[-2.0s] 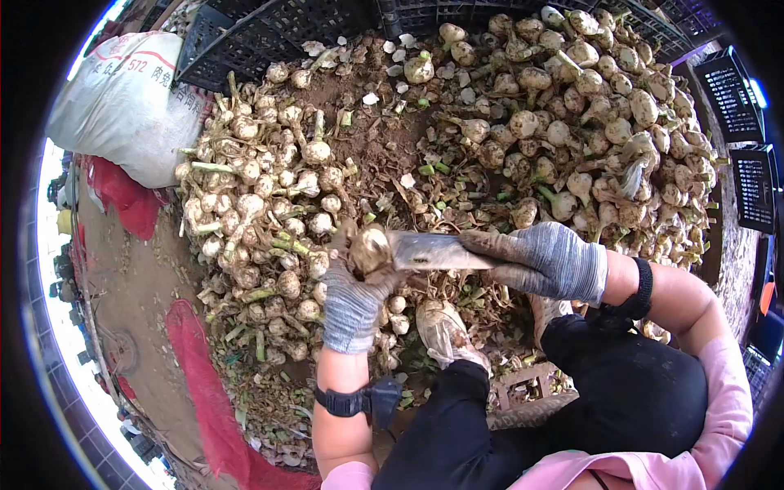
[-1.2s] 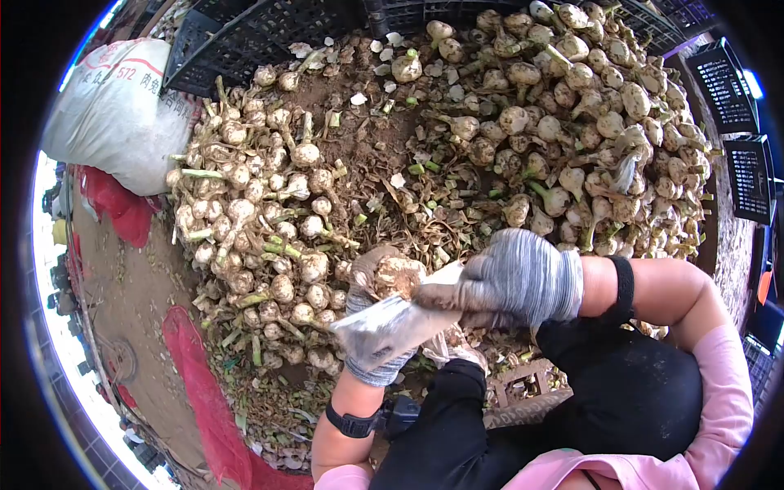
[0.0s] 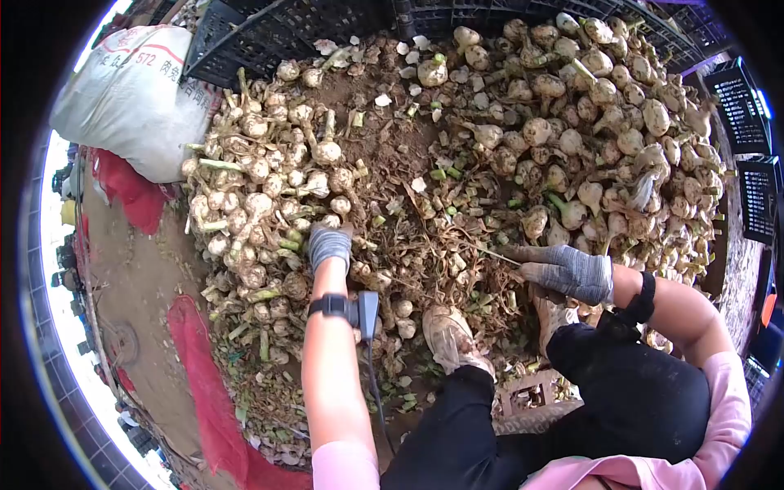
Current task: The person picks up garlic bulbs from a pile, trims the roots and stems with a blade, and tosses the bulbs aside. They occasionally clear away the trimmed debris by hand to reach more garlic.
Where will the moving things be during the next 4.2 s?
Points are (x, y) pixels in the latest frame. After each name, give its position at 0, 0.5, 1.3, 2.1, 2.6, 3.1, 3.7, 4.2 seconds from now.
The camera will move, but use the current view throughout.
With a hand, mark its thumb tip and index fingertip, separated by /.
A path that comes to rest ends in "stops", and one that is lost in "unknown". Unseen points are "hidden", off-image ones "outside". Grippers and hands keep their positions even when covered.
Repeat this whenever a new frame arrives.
wide steel blade: (500, 256) (430, 285) (459, 308) (497, 254) (450, 263) (418, 313) (476, 246) (510, 262)
garlic bulb: (330, 223) (385, 260) (440, 291) (376, 271) (400, 297) hidden hidden (488, 250)
garlic bulb with green stem: hidden (385, 208) (385, 208) (385, 208) (388, 240) (425, 267) (429, 304) (454, 230)
left hand: (353, 230)/(327, 233) (357, 263)/(392, 243) (459, 317)/(448, 287) (381, 230)/(364, 216) (372, 235)/(385, 234) (470, 303)/(471, 272) (461, 317)/(443, 297) (425, 245)/(393, 203)
right hand: (524, 271)/(507, 256) (495, 306)/(460, 264) (503, 294)/(476, 252) (529, 275)/(520, 264) (505, 287)/(479, 246) (488, 328)/(444, 282) (529, 276)/(498, 236) (521, 276)/(507, 257)

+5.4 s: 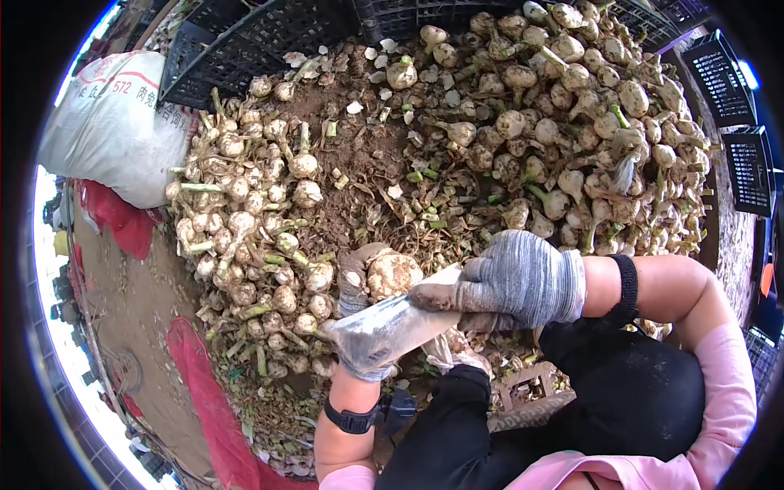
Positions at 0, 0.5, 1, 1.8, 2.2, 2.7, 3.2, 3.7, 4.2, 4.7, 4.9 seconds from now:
wide steel blade: (392, 326) (466, 221) (493, 242) (442, 240) (378, 327) (464, 205) (384, 262) (424, 230) (447, 212) (380, 297) (376, 317)
garlic bulb: (393, 276) (419, 305) (347, 303) hidden hidden hidden hidden hidden hidden hidden hidden
garlic bulb: (307, 194) (307, 194) (307, 194) (321, 227) (386, 267) (386, 281) (388, 240) (529, 136) hidden hidden hidden
garlic bulb: (304, 165) (304, 165) (304, 165) (304, 165) (304, 165) (304, 165) (304, 165) (304, 165) (308, 198) (380, 252) (385, 263)
left hand: (446, 309)/(431, 280) (444, 311)/(412, 282) (344, 289)/(351, 291) (333, 226)/(316, 219) (455, 316)/(446, 267) (434, 304)/(375, 247) (371, 279)/(360, 224) (445, 205)/(420, 150) (325, 202)/(307, 189) (434, 296)/(411, 237) (453, 313)/(432, 257)
right hand: (469, 332)/(417, 290) (511, 250)/(487, 211) (523, 255)/(510, 240) (490, 270)/(467, 232) (456, 331)/(404, 289) (500, 233)/(481, 191) (457, 301)/(421, 238) (484, 255)/(473, 236) (483, 234)/(468, 210) (452, 314)/(402, 268) (451, 330)/(397, 284)

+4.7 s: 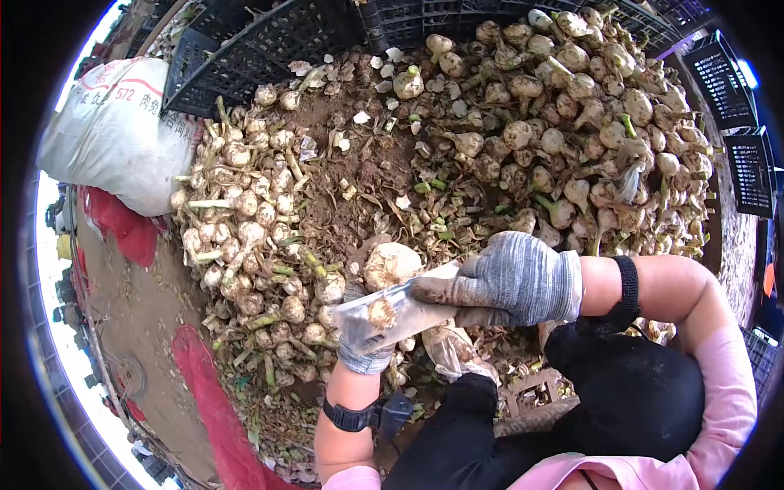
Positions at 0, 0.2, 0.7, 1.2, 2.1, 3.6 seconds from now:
wide steel blade: (394, 312) (390, 331) (465, 210) (477, 226) (454, 263) (500, 235)
garlic bulb: (392, 266) (397, 278) (415, 296) (365, 313) hidden hidden
garlic bulb: (330, 288) (330, 288) (330, 288) (329, 288) (329, 288) (367, 339)
left hand: (444, 308)/(422, 250) (464, 325)/(443, 271) (434, 311)/(412, 272) (397, 313)/(387, 309) (321, 274)/(319, 278) (378, 326)/(376, 316)
right hand: (464, 327)/(416, 283) (464, 343)/(411, 300) (507, 239)/(487, 205) (509, 248)/(492, 224) (501, 290)/(477, 252) (530, 252)/(515, 233)

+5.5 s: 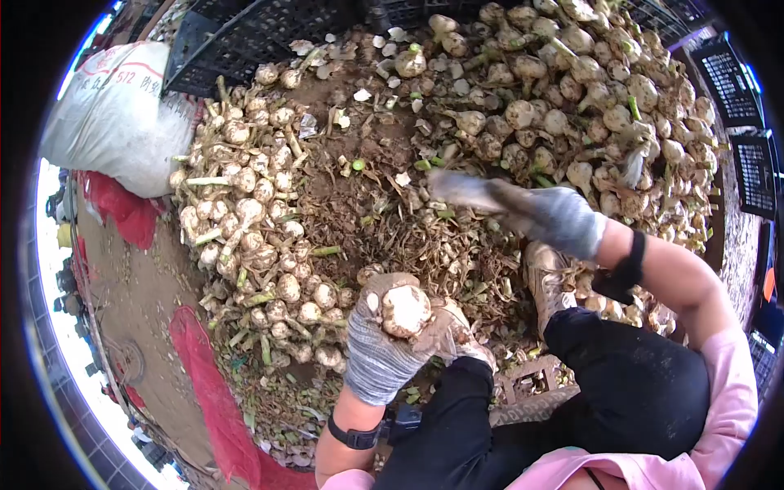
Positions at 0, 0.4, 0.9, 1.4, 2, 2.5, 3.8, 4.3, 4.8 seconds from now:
wide steel blade: (466, 191) (420, 275) (438, 238) (463, 235) (474, 238) (414, 328) (483, 237) (478, 244) (492, 251)
garlic bulb: (405, 309) (422, 314) hidden hidden hidden hidden hidden hidden hidden
garlic bulb: hidden hidden hidden hidden (373, 273) (400, 286) (518, 168) hidden hidden
clump of garlic trimmings: hidden hidden (395, 249) (365, 236) hidden hidden hidden hidden hidden
left hand: (435, 315)/(423, 281) (449, 305)/(426, 313) (424, 268)/(410, 263) (393, 237)/(390, 233) (372, 293)/(361, 276) (457, 319)/(434, 271) (387, 266)/(380, 225) (387, 264)/(374, 261) (355, 358)/(360, 354)
right hand: (505, 239)/(481, 198) (498, 291)/(464, 260) (484, 256)/(465, 234) (480, 248)/(469, 238) (504, 259)/(491, 238) (487, 344)/(440, 302) (526, 262)/(511, 242) (514, 266)/(500, 245) (516, 270)/(502, 250)

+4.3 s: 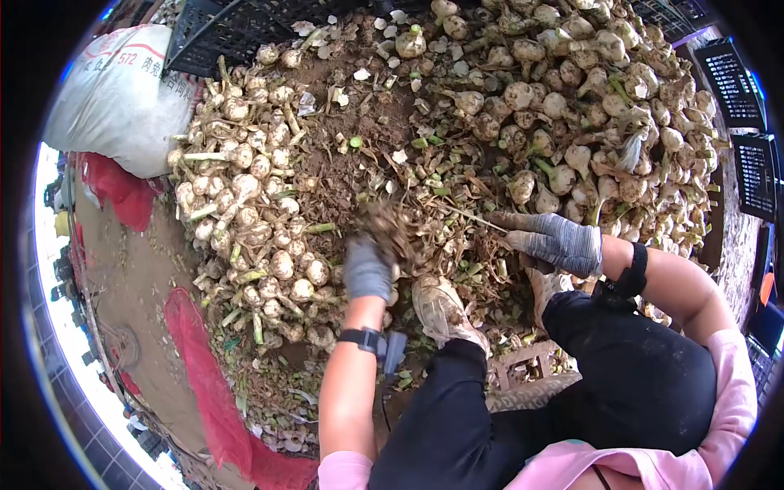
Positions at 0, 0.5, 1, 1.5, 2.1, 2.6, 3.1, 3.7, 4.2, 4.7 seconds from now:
wide steel blade: (473, 218) (487, 226) (483, 225) (483, 213) (479, 214) (395, 290) (472, 172) (490, 247) (496, 230) (445, 234)
garlic bulb: hidden hidden hidden hidden (344, 230) (396, 250) (404, 260) (387, 280) hidden hidden
garlic bulb: hidden hidden hidden hidden (389, 165) (389, 165) (389, 165) (389, 165) (389, 165) (388, 220)
left hand: (382, 241)/(369, 238) (347, 337)/(352, 334) (348, 292)/(349, 303) (259, 225)/(250, 228) (367, 231)/(337, 219) (394, 261)/(405, 239) (384, 259)/(405, 235) (429, 304)/(420, 301) (450, 172)/(457, 139) (398, 236)/(383, 203)
right hand: (510, 240)/(495, 221) (512, 245)/(498, 226) (507, 241)/(497, 222) (512, 231)/(497, 212) (511, 233)/(497, 215) (470, 300)/(419, 259) (510, 210)/(493, 166) (520, 257)/(501, 247) (518, 245)/(503, 232) (508, 260)/(474, 214)

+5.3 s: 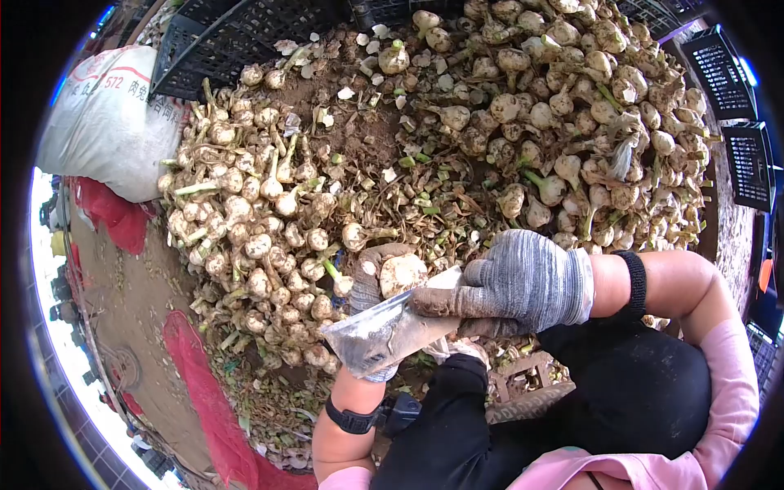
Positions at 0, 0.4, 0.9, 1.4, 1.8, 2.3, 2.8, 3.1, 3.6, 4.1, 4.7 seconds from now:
wide steel blade: (392, 327) (473, 206) (497, 243) (467, 240) (419, 281) (402, 325) (434, 262) (492, 242) (457, 254) (430, 252) (387, 338)
garlic bulb: (403, 276) (423, 293) (344, 319) hidden hidden hidden hidden hidden hidden hidden hidden
garlic bulb: (354, 235) (354, 235) (354, 235) (355, 231) (372, 266) (401, 283) (412, 318) (349, 315) hidden hidden hidden
garlic bulb with green stem: (344, 285) (344, 285) (344, 285) (344, 285) (344, 285) (344, 285) (344, 285) (349, 279) (355, 270) (362, 260) (399, 280)
left hand: (464, 310)/(448, 267) (448, 317)/(423, 285) (340, 307)/(343, 312) (365, 228)/(342, 226) (355, 264)/(359, 244) (449, 307)/(422, 272) (454, 330)/(431, 321) (327, 291)/(336, 289) (353, 289)/(349, 274) (384, 268)/(362, 245) (455, 327)/(433, 271)
right hand: (471, 331)/(415, 295) (517, 237)/(496, 199) (520, 260)/(508, 244) (499, 258)/(483, 237) (485, 296)/(449, 254) (470, 322)/(419, 290) (499, 281)/(464, 248) (516, 254)/(502, 238) (494, 274)/(484, 256) (493, 285)/(458, 231) (464, 343)/(404, 312)

